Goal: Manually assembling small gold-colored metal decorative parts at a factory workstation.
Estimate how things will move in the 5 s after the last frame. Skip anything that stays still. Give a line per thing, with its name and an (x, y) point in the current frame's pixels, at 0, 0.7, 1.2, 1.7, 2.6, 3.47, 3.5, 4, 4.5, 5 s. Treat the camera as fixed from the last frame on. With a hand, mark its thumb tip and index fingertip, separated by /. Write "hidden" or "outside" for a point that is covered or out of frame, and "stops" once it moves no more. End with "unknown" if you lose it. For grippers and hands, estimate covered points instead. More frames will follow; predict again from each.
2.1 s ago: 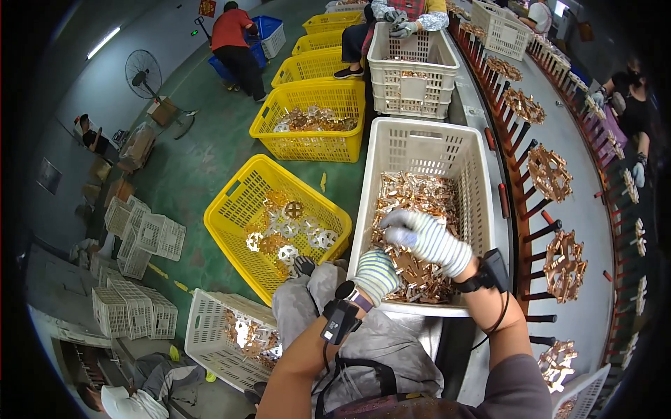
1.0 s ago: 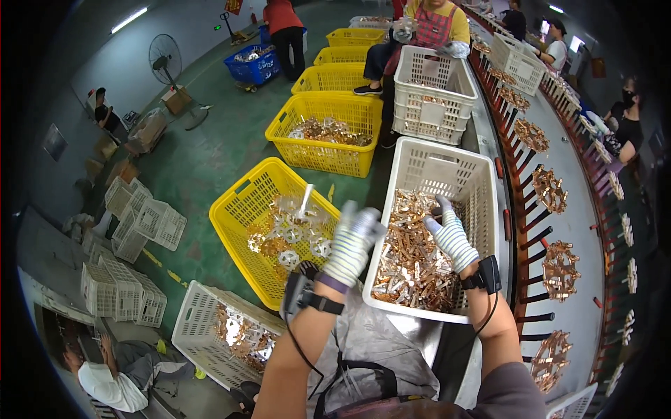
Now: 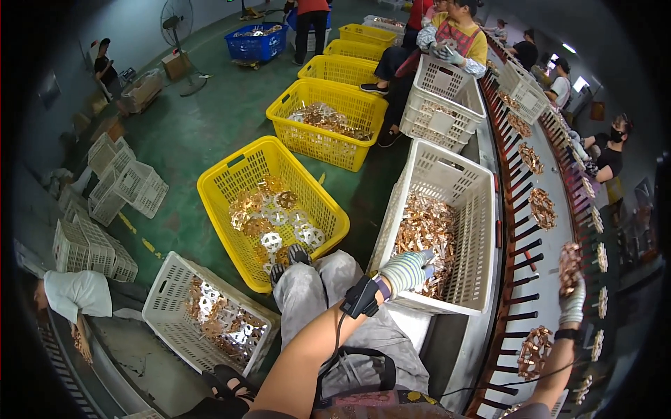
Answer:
round metal disc holding gold parts: (569, 268) (460, 241) (470, 230) (474, 230) (471, 232) (487, 239) (486, 239) (495, 238) (471, 239) (443, 237)
left hand: (433, 268)/(432, 252) (432, 266)/(440, 251) (435, 256)/(431, 253) (439, 256)/(433, 251) (433, 249)/(431, 242) (453, 244)/(454, 228) (452, 243)/(453, 228) (447, 247)/(451, 223) (446, 254)/(440, 251) (421, 248)/(422, 243)
right hand: (574, 272)/(569, 263) (451, 221)/(440, 215) (460, 221)/(454, 218) (457, 214)/(452, 212) (461, 209)/(457, 203) (473, 211)/(470, 209) (474, 210)/(470, 208) (478, 210)/(467, 218) (491, 208)/(486, 205) (494, 192)/(486, 193)

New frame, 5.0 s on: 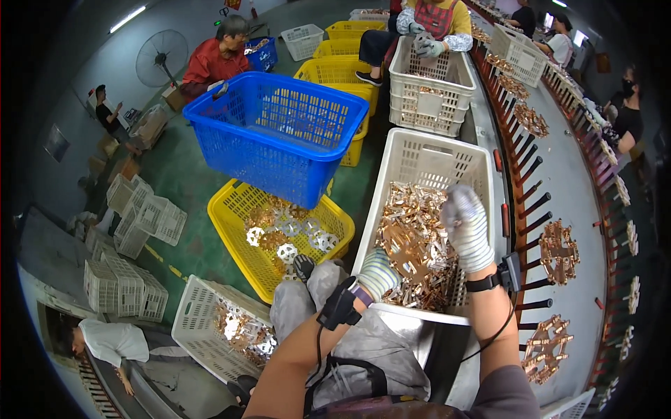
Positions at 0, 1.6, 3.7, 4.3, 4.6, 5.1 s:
round metal disc holding gold parts: (407, 251) (422, 268) (390, 236) hidden hidden hidden
round metal disc holding gold parts: hidden hidden (534, 379) (534, 379) (539, 300) (562, 248)
left hand: (400, 261)/(403, 255) (421, 263)/(426, 256) (379, 221)/(405, 220) (376, 293)/(379, 274) (377, 298)/(384, 279) (383, 298)/(389, 277)
right hand: (450, 197)/(441, 199) (421, 227)/(420, 223) (431, 229)/(433, 224) (464, 243)/(470, 223) (557, 300)/(559, 295) (580, 246)/(575, 243)

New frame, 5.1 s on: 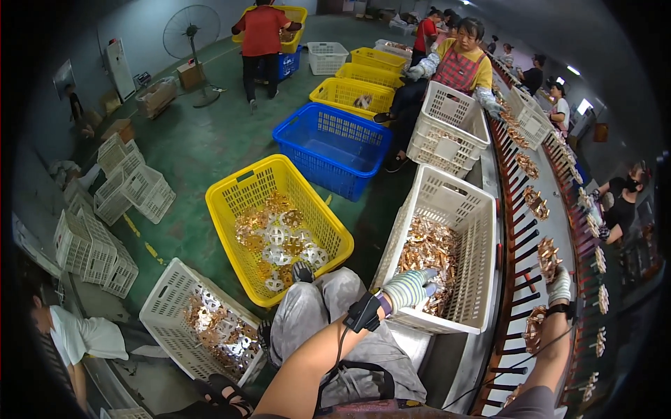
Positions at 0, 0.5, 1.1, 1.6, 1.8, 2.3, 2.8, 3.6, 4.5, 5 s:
round metal disc holding gold parts: (547, 259) (463, 269) (463, 241) (462, 241) (458, 244) (453, 240) (445, 247) (468, 244) (457, 251) (460, 253)
left hand: (437, 286)/(435, 270) (436, 249)/(445, 251) (444, 250)/(443, 244) (445, 254)/(441, 254) (444, 258)/(438, 258) (440, 259)/(435, 259) (425, 289)/(426, 284) (450, 258)/(446, 251) (452, 264)/(447, 256) (445, 269)/(448, 257)
right hand: (557, 262)/(553, 259) (467, 233)/(458, 232) (463, 219)/(460, 225) (460, 226)/(459, 227) (456, 234)/(454, 229) (461, 236)/(453, 223) (481, 222)/(478, 209) (465, 224)/(462, 220) (456, 230)/(448, 231) (461, 228)/(458, 225)

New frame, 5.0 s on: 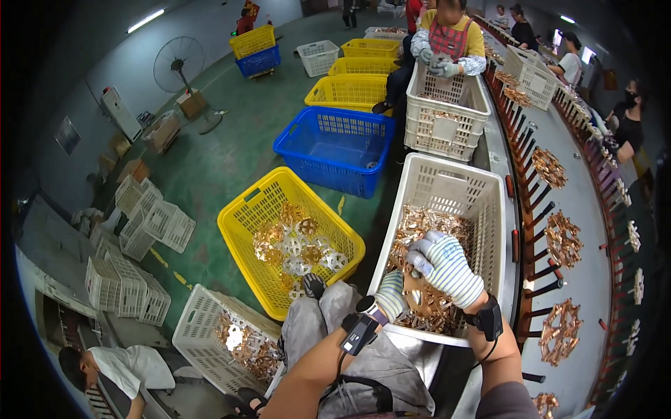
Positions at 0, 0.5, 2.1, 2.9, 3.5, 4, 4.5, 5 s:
round metal disc holding gold parts: (421, 285) (422, 268) (423, 271) (436, 268) (424, 287) (418, 280) (406, 262) (285, 255)
left hand: (427, 291)/(432, 275) (424, 270)/(426, 258) (402, 284)/(399, 279) (408, 275)/(410, 270) (364, 283)/(362, 277) (382, 266)/(390, 264) (385, 242)/(420, 243) (302, 243)/(325, 241)
right hand: (412, 259)/(411, 253) (471, 220)/(460, 215) (428, 227)/(424, 223) (436, 226)/(431, 222) (430, 249)/(429, 242) (446, 228)/(447, 232) (476, 208)/(466, 205) (422, 263)/(423, 257)

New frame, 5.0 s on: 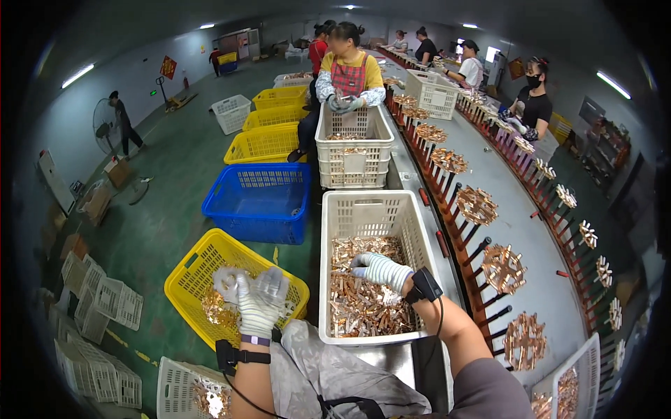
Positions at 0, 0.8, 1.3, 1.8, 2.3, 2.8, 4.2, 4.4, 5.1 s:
round metal disc holding gold parts: (524, 341) (485, 295) (355, 291) (359, 271) (362, 272) (357, 271) (360, 280) (354, 282) (359, 272)
left hand: (250, 271)/(268, 268) (350, 317)/(348, 300) (351, 316)/(346, 289) (352, 287)/(355, 285) (355, 291)/(352, 285) (351, 294)/(348, 291) (356, 301)/(350, 302) (361, 291)/(359, 289) (354, 296)/(351, 292)
right hand: (355, 270)/(355, 266) (507, 274)/(502, 266) (374, 249)/(371, 248) (359, 252)/(355, 246) (364, 247)/(363, 245) (348, 262)/(343, 261) (352, 270)/(349, 268) (365, 244)/(361, 242) (405, 220)/(398, 220)

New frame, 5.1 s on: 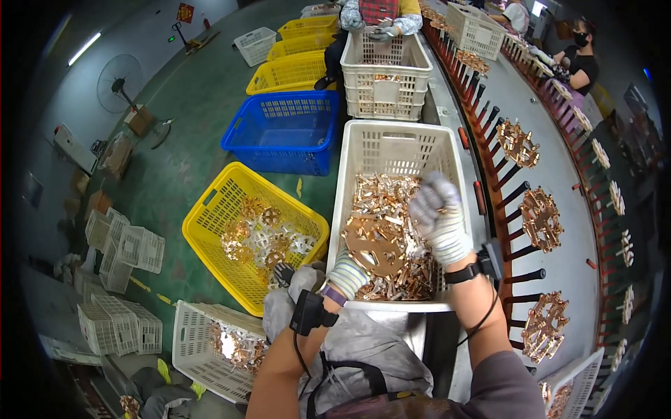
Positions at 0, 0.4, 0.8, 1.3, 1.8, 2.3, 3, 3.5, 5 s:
round metal disc holding gold parts: (375, 244) (383, 247) (387, 232) (382, 243) (385, 252) (369, 249) (372, 270) (207, 271) hidden
round metal disc holding gold parts: hidden hidden hidden hidden hidden hidden outside outside (499, 249)
left hand: (368, 265)/(365, 260) (380, 264)/(369, 257) (393, 248)/(381, 245) (376, 258)/(372, 251) (390, 275)/(381, 253) (361, 266)/(360, 260) (367, 280)/(369, 263) (266, 270)/(277, 257) (369, 290)/(365, 260)
right hand: (445, 191)/(435, 189) (378, 225)/(379, 221) (387, 226)/(378, 216) (407, 206)/(408, 192) (380, 243)/(383, 234) (388, 239)/(379, 235) (375, 238)/(376, 232) (360, 261)/(361, 251) (538, 197)/(526, 190)

